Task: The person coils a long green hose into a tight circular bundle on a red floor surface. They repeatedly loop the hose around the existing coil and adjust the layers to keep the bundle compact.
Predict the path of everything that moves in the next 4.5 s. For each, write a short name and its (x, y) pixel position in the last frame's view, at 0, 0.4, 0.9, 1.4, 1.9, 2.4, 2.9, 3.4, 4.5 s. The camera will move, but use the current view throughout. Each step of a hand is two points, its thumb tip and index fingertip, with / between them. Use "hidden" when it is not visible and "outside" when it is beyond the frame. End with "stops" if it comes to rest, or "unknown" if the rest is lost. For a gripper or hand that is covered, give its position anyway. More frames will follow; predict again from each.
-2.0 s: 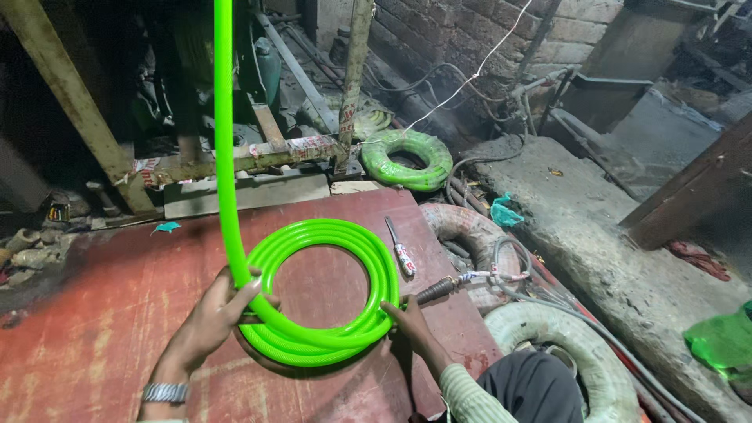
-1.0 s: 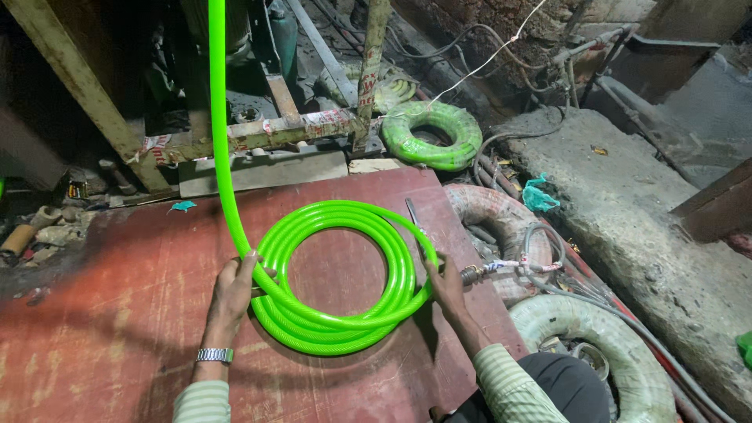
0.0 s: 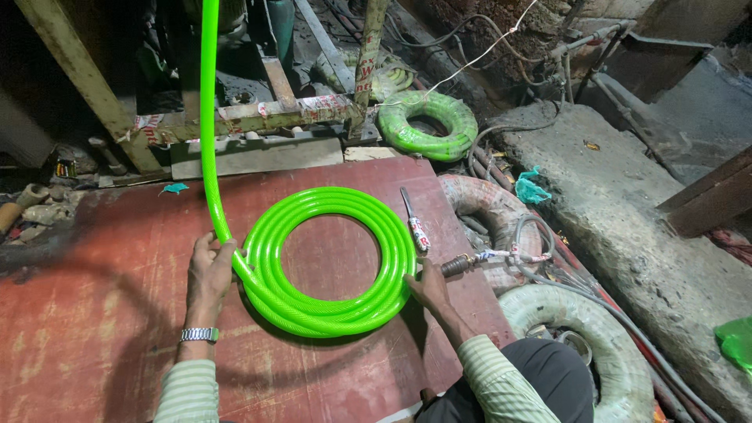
long green hose: (329, 201) (326, 202) (323, 202) (326, 203) (324, 203) (323, 203) (323, 203) (311, 206) (299, 206)
left hand: (238, 239)/(220, 235) (236, 255)/(218, 242) (237, 273)/(220, 257) (238, 283)/(218, 269) (247, 292)/(229, 276) (238, 297)/(218, 284) (224, 275)/(206, 261) (245, 277)/(266, 240) (219, 288)/(230, 270)
right hand: (406, 275)/(418, 259) (403, 275)/(419, 259) (397, 284)/(415, 260) (395, 287)/(415, 260) (396, 288)/(413, 262) (394, 286)/(412, 262) (397, 281)/(413, 261) (341, 248)/(338, 240) (390, 65)/(389, 72)

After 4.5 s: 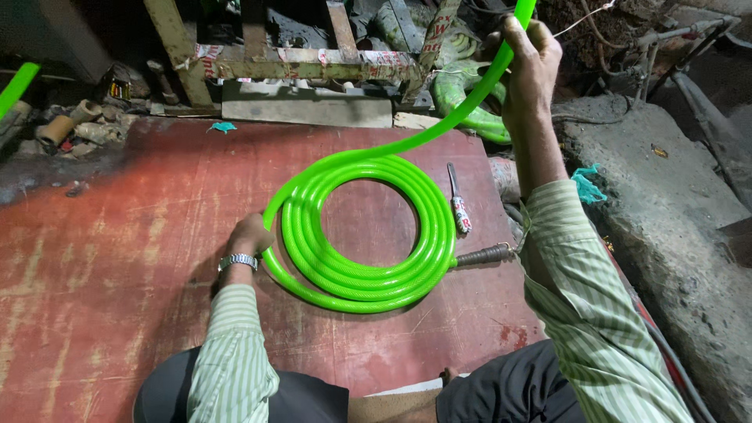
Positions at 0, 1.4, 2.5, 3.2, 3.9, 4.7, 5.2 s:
left hand: (263, 236)/(274, 220) (279, 223)/(274, 202) stops
right hand: (510, 19)/(504, 27) (438, 114)/(443, 91) (441, 150)/(443, 130) (452, 167)/(451, 153) (469, 133)/(482, 117) (476, 175)/(484, 162) (478, 210)/(488, 189)

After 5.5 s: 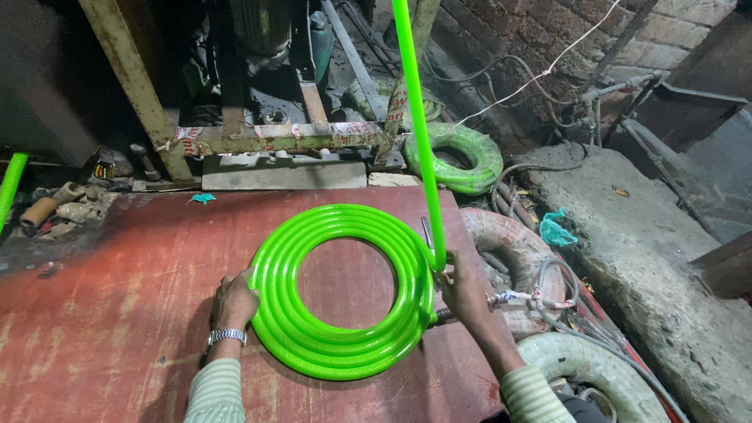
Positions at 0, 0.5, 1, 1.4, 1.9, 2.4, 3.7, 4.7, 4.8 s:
long green hose: (343, 221) (346, 221) (365, 226) (358, 221) (357, 225) (361, 226) (359, 227) (351, 227) (350, 227)
left hand: (255, 290)/(253, 268) (323, 222)/(320, 214) (388, 162)/(373, 152) (344, 199)/(336, 187) (340, 230)/(332, 214) (371, 255)/(359, 238) (333, 245)/(302, 211) (276, 276)/(269, 255) (278, 277)/(271, 258)
right hand: (437, 274)/(443, 250) (423, 290)/(424, 270) (415, 299)/(412, 282) (432, 291)/(419, 276) (425, 275)/(430, 273) (439, 286)/(447, 271) (434, 297)/(447, 278) (422, 314)/(443, 290) (417, 318)/(439, 290)

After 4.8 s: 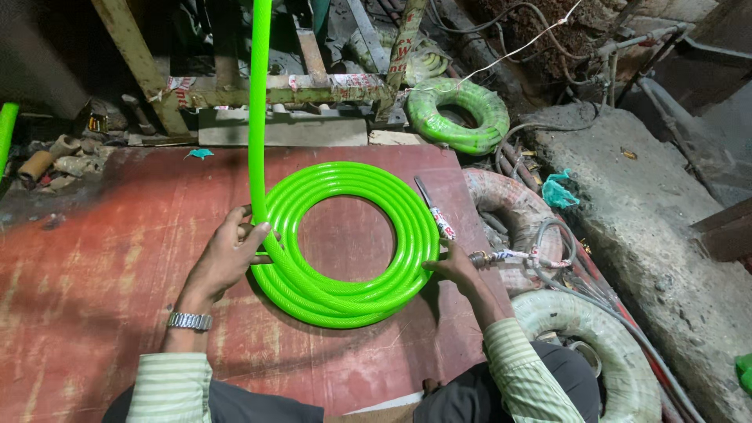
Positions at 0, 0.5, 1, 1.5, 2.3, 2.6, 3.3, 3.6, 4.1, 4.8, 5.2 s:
long green hose: (343, 179) (345, 179) (345, 180) (348, 178) (344, 177) (340, 176) (334, 174) (334, 173) (331, 174) (320, 168) (326, 171)
left hand: (269, 224)/(261, 206) (275, 237)/(265, 224) (278, 250)/(258, 242) (277, 253)/(252, 248) (263, 261)/(238, 236) (258, 263)/(238, 233) (246, 234)/(239, 221) (242, 238)/(233, 212) (250, 236)/(264, 205) (246, 231)/(249, 207) (247, 232)/(248, 204)
right hand: (409, 270)/(433, 244) (415, 268)/(437, 241) (416, 266)/(438, 238) (416, 266)/(437, 238) (416, 262)/(431, 238) (406, 254)/(409, 240) (330, 320)/(314, 307) (323, 322)/(314, 308) (302, 241)/(302, 226) (400, 4)/outside (378, 22)/(390, 12)

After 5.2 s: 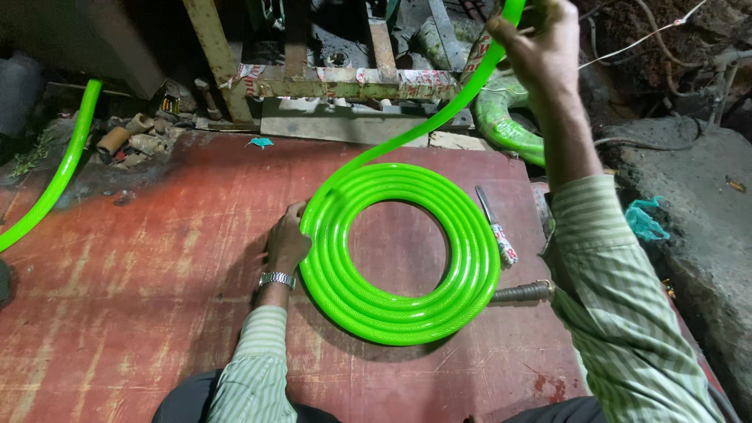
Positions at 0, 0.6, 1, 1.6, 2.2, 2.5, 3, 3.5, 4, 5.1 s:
right hand: (487, 20)/(503, 8) (482, 72)/(496, 56) (474, 100)/(486, 84) (455, 133)/(468, 118) (459, 152)/(471, 138) (459, 158)/(472, 146) (506, 116)/(524, 86) (503, 151)/(514, 126) (502, 173)/(516, 154) (499, 215)/(515, 204)

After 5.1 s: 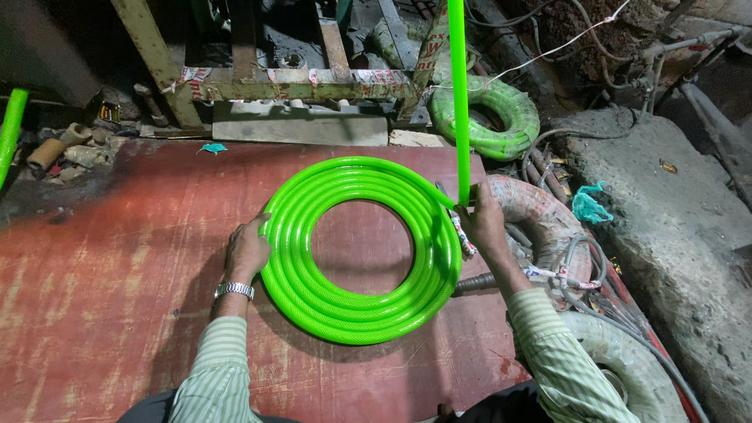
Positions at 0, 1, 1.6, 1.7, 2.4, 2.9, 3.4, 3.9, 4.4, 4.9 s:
long green hose: (360, 180) (368, 175) (381, 185) (386, 187) (379, 186) (369, 183) stops
left hand: (263, 234)/(270, 214) (354, 141)/(347, 127) (438, 95)/(405, 80) (425, 102)/(407, 98) (365, 158)/(360, 150) (307, 195)/(312, 177) (321, 212)/(324, 192) (333, 221)/(329, 202) (337, 227)/(337, 216) (346, 216)/(346, 228)
right hand: (456, 206)/(470, 194) (468, 105)/(478, 97) (401, 185)/(415, 181) (401, 195)/(417, 181) (449, 235)/(466, 208) (448, 219)/(451, 215) (455, 222)/(460, 214) (453, 228)/(464, 228) (451, 239)/(464, 225) (458, 240)/(467, 225)

